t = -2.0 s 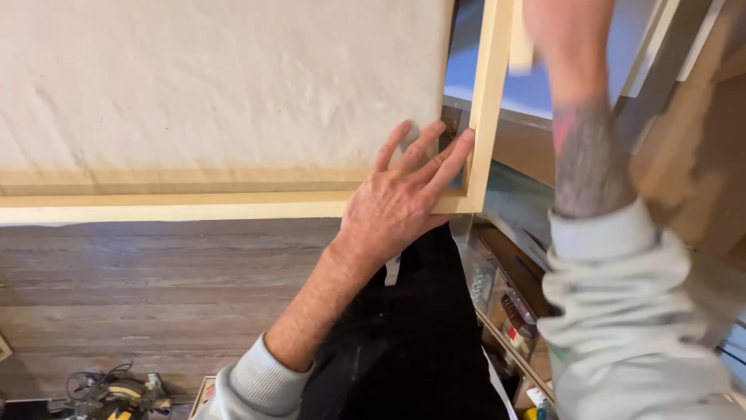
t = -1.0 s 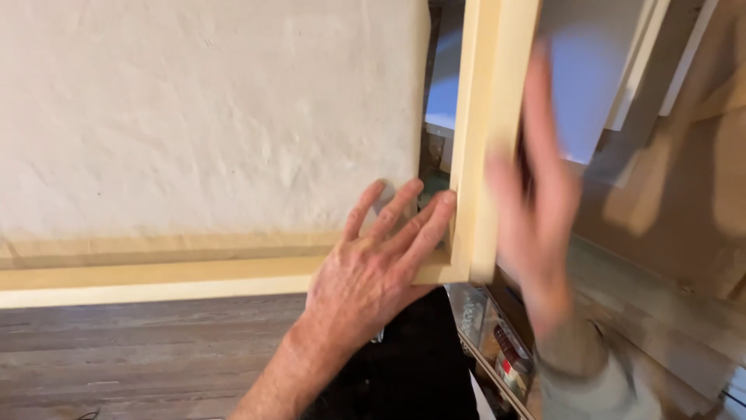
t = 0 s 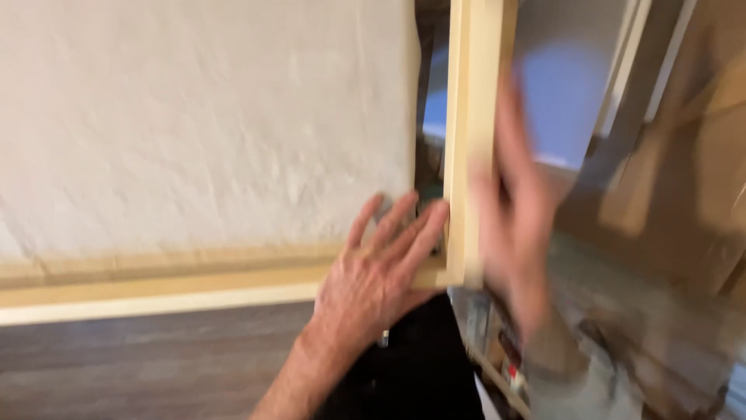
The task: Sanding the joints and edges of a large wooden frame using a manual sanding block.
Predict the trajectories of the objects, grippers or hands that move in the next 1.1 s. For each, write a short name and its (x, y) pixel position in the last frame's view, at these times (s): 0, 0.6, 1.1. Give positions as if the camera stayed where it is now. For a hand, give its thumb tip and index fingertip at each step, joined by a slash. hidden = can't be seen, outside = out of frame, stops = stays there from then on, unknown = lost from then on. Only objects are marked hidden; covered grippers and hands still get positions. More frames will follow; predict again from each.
wooden sanding block: (485, 134) (474, 247) (493, 145)
right hand: (481, 185)/(507, 123) (473, 244)/(491, 190) (478, 186)/(494, 117)

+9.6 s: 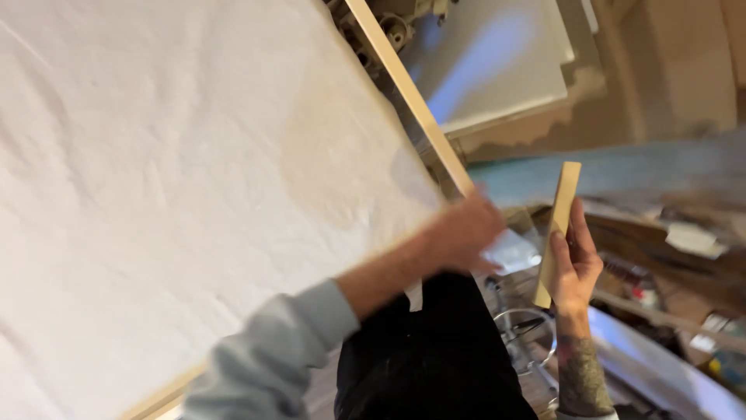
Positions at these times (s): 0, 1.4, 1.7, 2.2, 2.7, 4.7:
large wooden frame: (420, 111) (235, 403) outside outside outside (310, 383)
wooden sanding block: (558, 233) outside (303, 411) outside outside outside
left hand: (503, 276)/(482, 239) outside outside outside outside outside
right hand: (554, 236)/(576, 206) outside outside/(310, 378) outside/(260, 407) outside/(277, 417) outside/(397, 392)

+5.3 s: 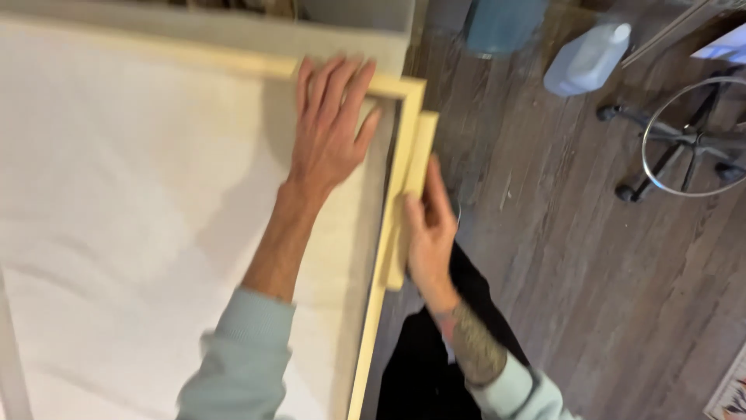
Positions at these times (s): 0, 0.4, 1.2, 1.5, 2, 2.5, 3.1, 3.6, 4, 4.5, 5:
large wooden frame: (387, 233) (377, 216) (378, 201) (370, 200) (368, 205) (364, 203) (364, 208) (366, 209) (364, 212) (364, 206) (368, 206)
wooden sanding block: (413, 196) (407, 191) (393, 223) (383, 240) (382, 246) (393, 126) (384, 187) (379, 248) (379, 251) (390, 124) (396, 103)
left hand: (375, 116)/(364, 69) (395, 125)/(369, 92) (379, 123)/(367, 100) (379, 124)/(367, 100) (368, 119)/(358, 97) stops
right hand: (409, 197)/(432, 160) (407, 196)/(430, 157) (388, 219)/(412, 175) (383, 244)/(405, 201) (380, 233)/(401, 190) (389, 153)/(411, 110) (380, 208)/(403, 161) (377, 240)/(398, 197) (378, 239)/(399, 198) (387, 160)/(410, 119) (390, 145)/(410, 105)

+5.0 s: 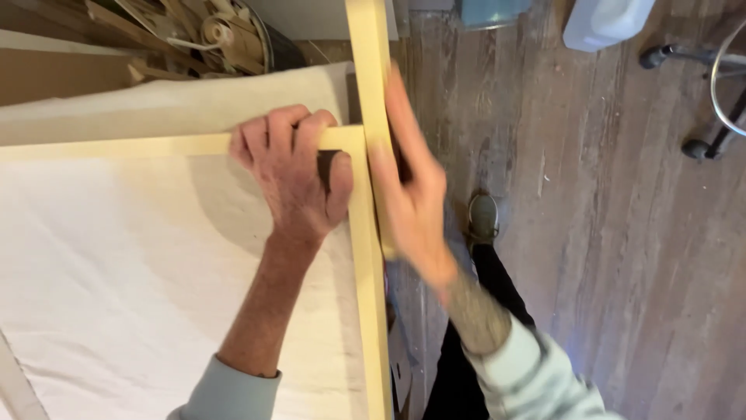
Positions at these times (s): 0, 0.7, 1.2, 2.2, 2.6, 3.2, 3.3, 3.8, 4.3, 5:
wooden sanding block: (374, 119) (365, 117) (376, 174) (373, 198) (373, 201) (368, 186) (379, 298) (383, 236) (361, 119) (383, 267)
right hand: (378, 173)/(394, 116) (371, 169)/(388, 111) (373, 208)/(395, 145) (370, 204)/(387, 143) (372, 207)/(389, 148) (370, 221)/(388, 161) (374, 277)/(388, 220) (377, 239)/(393, 185) (369, 172)/(388, 117) (373, 246)/(395, 184)

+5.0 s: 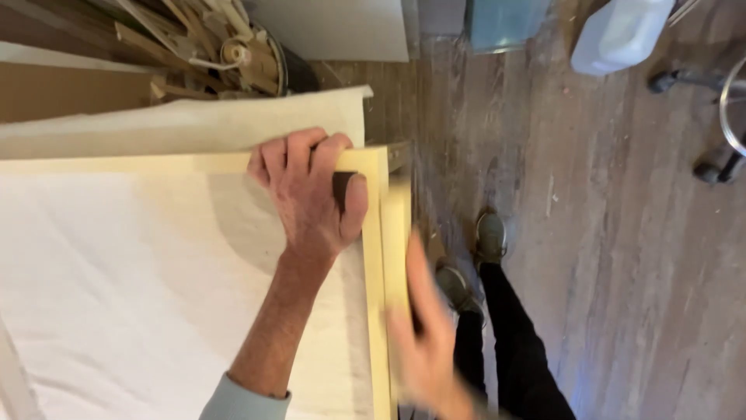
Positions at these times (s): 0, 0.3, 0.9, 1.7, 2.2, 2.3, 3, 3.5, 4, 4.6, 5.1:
large wooden frame: (374, 268) (369, 269) (369, 262) (379, 256) (376, 300) (379, 312) (372, 352) (374, 352) (374, 344) (371, 352) (373, 366)
wooden sanding block: (397, 286) (393, 306) (383, 144) (403, 255) (392, 167) (435, 188) (388, 253) (386, 244) (387, 235) (386, 268) (382, 269)
left hand: (352, 164)/(342, 142) (353, 168)/(341, 144) (348, 163)/(338, 139) (360, 156)/(346, 131) (350, 126)/(324, 86) (336, 172)/(305, 129) (362, 390)/(358, 327) (361, 382)/(355, 323) (358, 378)/(352, 317) (358, 366)/(354, 309) (356, 371)/(351, 309)
right hand: (388, 263)/(412, 201) (388, 294)/(408, 237) (387, 200)/(409, 139) (398, 270)/(416, 216) (399, 180)/(417, 130) (426, 193)/(445, 142) (386, 267)/(404, 225) (383, 252)/(397, 197) (385, 244)/(399, 195) (386, 305)/(402, 264) (383, 301)/(398, 260)

